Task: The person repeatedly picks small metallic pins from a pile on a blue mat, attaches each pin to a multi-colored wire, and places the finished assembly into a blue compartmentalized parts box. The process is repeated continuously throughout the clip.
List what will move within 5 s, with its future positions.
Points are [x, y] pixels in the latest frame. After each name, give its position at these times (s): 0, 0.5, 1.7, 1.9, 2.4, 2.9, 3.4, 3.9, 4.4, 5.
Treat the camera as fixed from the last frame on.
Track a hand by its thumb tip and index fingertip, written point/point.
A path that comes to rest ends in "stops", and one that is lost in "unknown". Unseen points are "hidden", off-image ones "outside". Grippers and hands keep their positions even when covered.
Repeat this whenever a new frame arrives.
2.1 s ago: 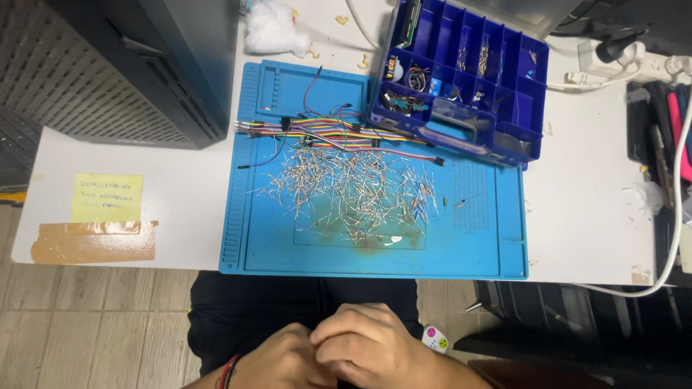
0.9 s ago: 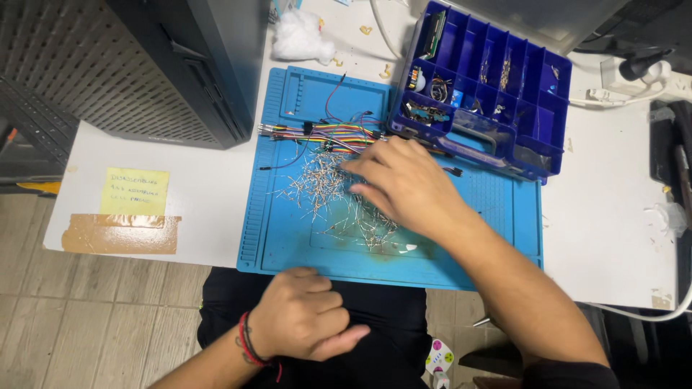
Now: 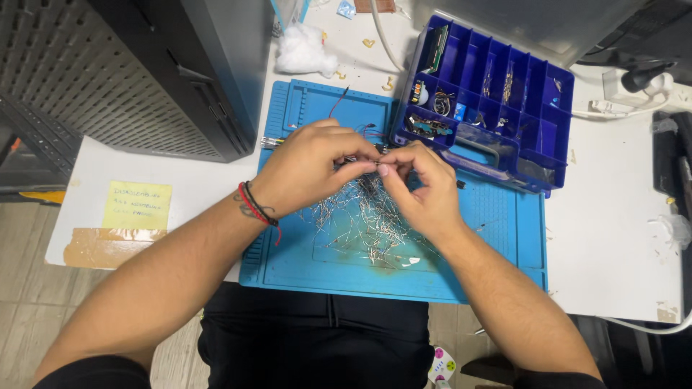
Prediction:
left hand: [371, 168]/[379, 159] [375, 166]/[384, 164] [374, 168]/[379, 171] [380, 175]/[386, 163] [378, 170]/[384, 169] [373, 167]/[378, 163] [374, 171]/[376, 139] [376, 162]/[380, 155] [377, 165]/[378, 159] [377, 169]/[384, 167]
right hand: [384, 164]/[383, 161] [384, 170]/[393, 161] [390, 170]/[389, 168] [392, 166]/[390, 165] [389, 171]/[387, 173] [397, 167]/[394, 169] [395, 166]/[398, 165] [388, 167]/[391, 168] [396, 169]/[409, 150] [391, 170]/[391, 168]

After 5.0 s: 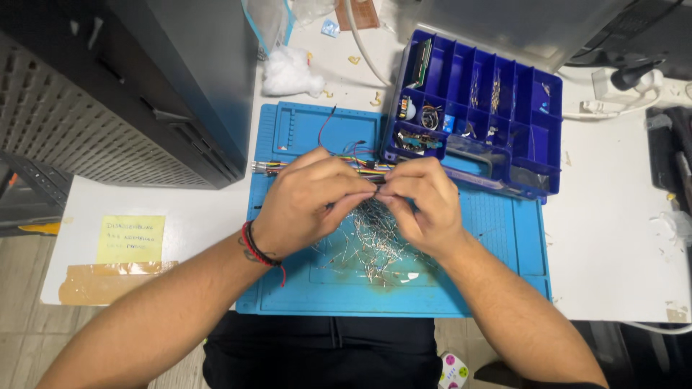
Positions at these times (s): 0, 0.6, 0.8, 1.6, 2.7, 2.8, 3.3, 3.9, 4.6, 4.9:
small metal pin component: [376, 192] [376, 190] [376, 194] [537, 74] hidden hidden hidden hidden hidden hidden
small metal pin component: hidden hidden hidden hidden [365, 206] [369, 203] [379, 195] [381, 198] [381, 195] [381, 201]
left hand: [367, 191]/[374, 189] [369, 189]/[372, 185] [371, 192]/[371, 190] [367, 188]/[362, 185] [355, 205]/[362, 197] [366, 215]/[367, 198] [375, 197]/[369, 191] [374, 198]/[375, 195] stops
right hand: [382, 190]/[382, 189] [382, 188]/[379, 188] [382, 188]/[380, 192] [528, 80]/[543, 65] [366, 210]/[375, 209] [372, 205]/[375, 204] [377, 203]/[391, 190] [390, 195]/[388, 192] [389, 194]/[390, 189] [388, 200]/[386, 200]

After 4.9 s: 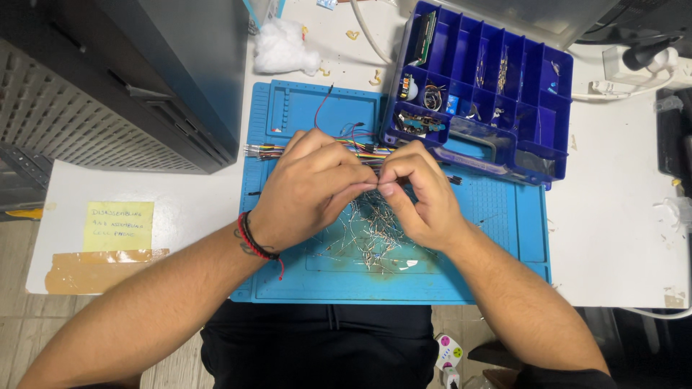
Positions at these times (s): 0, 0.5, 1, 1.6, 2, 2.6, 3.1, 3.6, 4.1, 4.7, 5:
right hand: [387, 185]/[384, 184] [392, 177]/[392, 179] [365, 194]/[384, 170] [385, 181]/[386, 179] [392, 185]/[393, 183] [383, 189]/[388, 181] [388, 181]/[387, 180] [386, 178]/[387, 177] [386, 174]/[388, 177] [386, 180]/[388, 182] [381, 180]/[385, 178]

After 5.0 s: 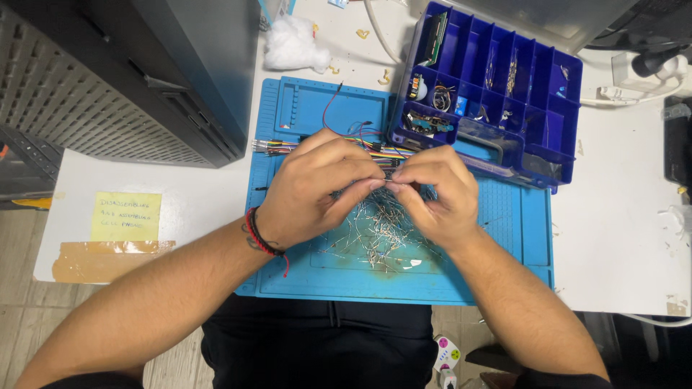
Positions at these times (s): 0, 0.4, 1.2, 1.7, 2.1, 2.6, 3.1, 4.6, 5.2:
small metal pin component: [387, 180] [386, 185] [391, 189] [391, 182] [386, 183] [537, 86] hidden hidden hidden
left hand: [379, 176]/[384, 176] [380, 184]/[381, 180] [385, 190]/[389, 191] [379, 180]/[384, 177] [377, 181]/[386, 177] [371, 158]/[365, 142] [369, 158]/[366, 144] [370, 180]/[372, 178] [381, 190]/[384, 173]
right hand: [389, 178]/[393, 177] [389, 184]/[390, 183] [391, 186]/[397, 185] [391, 181]/[397, 180] [390, 181]/[389, 180] [547, 91]/[540, 87] [536, 38]/outside [382, 175]/[384, 167] [387, 169]/[390, 168]

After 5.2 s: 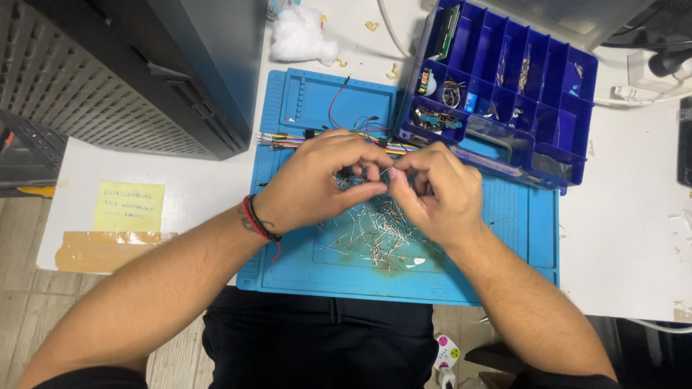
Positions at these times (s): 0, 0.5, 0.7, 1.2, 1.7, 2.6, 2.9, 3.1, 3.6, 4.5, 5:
small metal pin component: [386, 171] [389, 171] [391, 172] [391, 179] [392, 173] [390, 177] [392, 183] [393, 182] [390, 189] [516, 78] hidden
left hand: [387, 187]/[390, 169] [382, 172]/[389, 163] [382, 173]/[391, 168] [384, 177]/[389, 176] [382, 175]/[388, 174] [384, 176]/[392, 174] [386, 182]/[391, 180] [383, 180]/[392, 178] [386, 186]/[392, 184] [367, 149]/[371, 149] [378, 170]/[377, 159]
right hand: [394, 166]/[397, 165] [389, 172]/[394, 175] [391, 171]/[394, 170] [389, 178]/[393, 180] [394, 172]/[398, 172] [390, 177]/[395, 176] [391, 184]/[398, 182] [394, 181]/[400, 181] [387, 188]/[395, 186] [527, 85]/[530, 87] [511, 73]/[547, 40]

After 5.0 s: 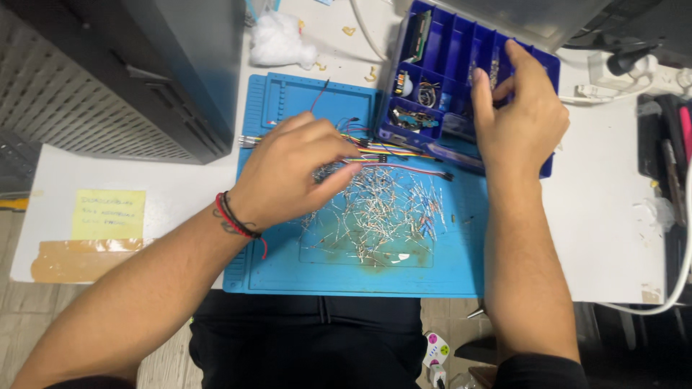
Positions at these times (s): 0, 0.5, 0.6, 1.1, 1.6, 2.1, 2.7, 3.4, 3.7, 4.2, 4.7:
left hand: [359, 168]/[357, 158] [336, 179]/[331, 176] [340, 178]/[335, 178] [351, 172]/[356, 167] [355, 175]/[360, 169] [357, 171]/[363, 171] [357, 168]/[360, 167] [354, 166]/[360, 160] [354, 166]/[358, 165] [356, 168]/[358, 168] [357, 172]/[357, 170]
right hand: [481, 73]/[511, 43] [378, 165]/[376, 154] [372, 172]/[370, 160] [363, 177]/[368, 170] [362, 176]/[364, 176] [372, 165]/[371, 168] [367, 175]/[374, 171] [372, 166]/[372, 167] [373, 166]/[374, 167] [369, 172]/[369, 175] [369, 170]/[371, 171]

